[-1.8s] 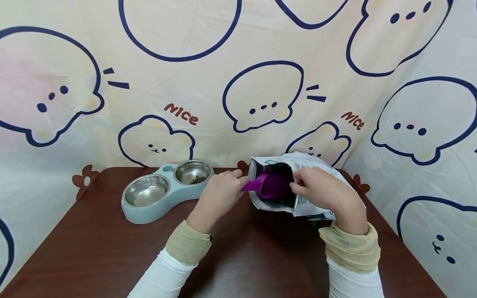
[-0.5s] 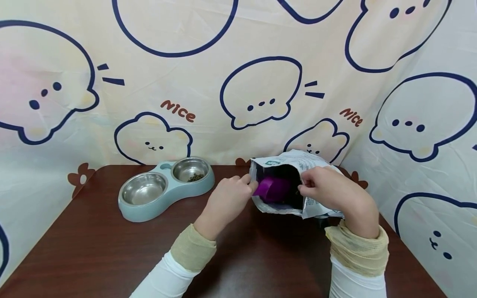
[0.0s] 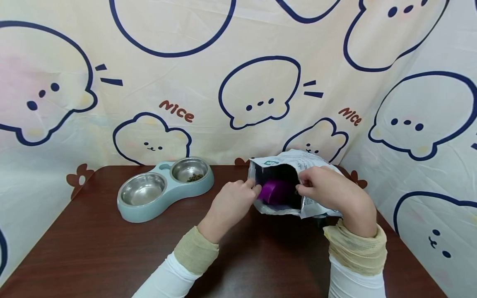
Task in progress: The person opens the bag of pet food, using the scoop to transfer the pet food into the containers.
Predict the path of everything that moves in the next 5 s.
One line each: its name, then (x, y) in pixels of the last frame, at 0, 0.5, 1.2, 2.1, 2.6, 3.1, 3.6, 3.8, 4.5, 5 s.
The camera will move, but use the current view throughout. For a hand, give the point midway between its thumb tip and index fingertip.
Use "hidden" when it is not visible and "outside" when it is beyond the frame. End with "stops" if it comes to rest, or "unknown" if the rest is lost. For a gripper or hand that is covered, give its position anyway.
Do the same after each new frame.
left hand: (248, 191) (253, 194) (256, 198) (250, 199) (247, 198) (249, 198) (252, 198) (251, 194) (259, 198) (252, 199)

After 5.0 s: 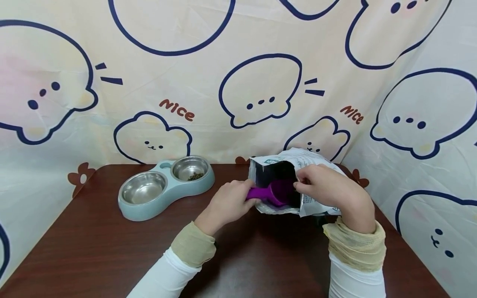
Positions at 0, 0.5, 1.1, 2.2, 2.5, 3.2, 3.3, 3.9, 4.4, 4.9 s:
purple plastic scoop: (276, 193) (269, 187) (265, 189) (261, 185) (250, 182) (215, 175) (206, 170) (172, 164) (171, 164) (175, 166)
left hand: (252, 198) (244, 196) (233, 200) (228, 195) (215, 193) (180, 184) (173, 183) (144, 179) (144, 173) (148, 169)

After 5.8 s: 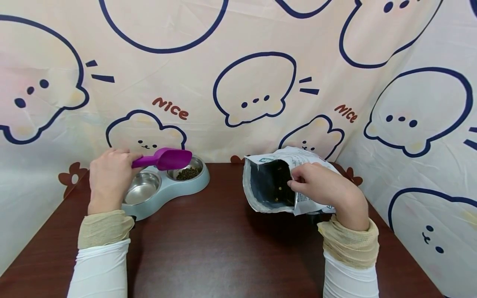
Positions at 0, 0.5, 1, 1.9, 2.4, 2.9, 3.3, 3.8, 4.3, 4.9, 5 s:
purple plastic scoop: (167, 159) (176, 152) (186, 151) (244, 186) (262, 181) (265, 184) (265, 187) (265, 189) stops
left hand: (136, 161) (144, 165) (157, 168) (209, 193) (236, 181) (241, 184) (238, 188) (235, 191) (243, 197) (251, 199) (252, 199)

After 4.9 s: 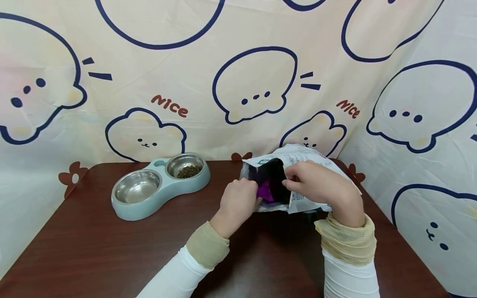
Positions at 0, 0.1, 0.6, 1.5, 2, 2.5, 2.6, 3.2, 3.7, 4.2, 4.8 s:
purple plastic scoop: (265, 190) (265, 190) (266, 190) (260, 186) (259, 184) (259, 182) (257, 178) (252, 179) (242, 178) (223, 181) (190, 170)
left hand: (252, 197) (253, 198) (248, 196) (232, 193) (231, 193) (231, 190) (229, 188) (221, 188) (209, 187) (188, 191) (158, 185)

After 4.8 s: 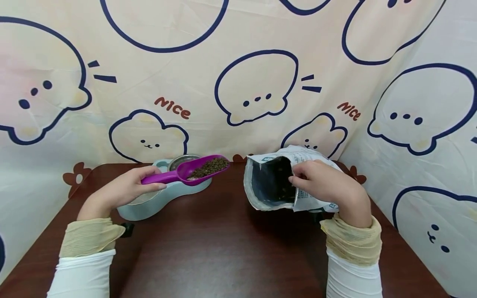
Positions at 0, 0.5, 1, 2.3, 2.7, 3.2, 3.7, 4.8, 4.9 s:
purple plastic scoop: (192, 171) (169, 167) (164, 167) (165, 167) (166, 167) (167, 166) (171, 165) (169, 162) (169, 159)
left hand: (160, 185) (140, 182) (135, 180) (135, 180) (136, 179) (139, 178) (145, 176) (141, 163) (141, 162)

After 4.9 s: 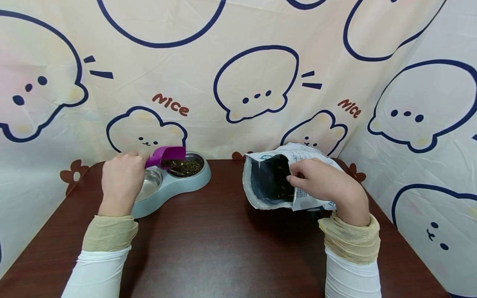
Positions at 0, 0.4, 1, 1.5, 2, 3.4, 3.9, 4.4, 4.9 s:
purple plastic scoop: (167, 157) (168, 155) (173, 151) (173, 152) (179, 148) (246, 177) (256, 179) (265, 185) (266, 188)
left hand: (139, 160) (141, 156) (146, 152) (144, 151) (145, 154) (216, 179) (230, 177) (240, 182) (242, 188)

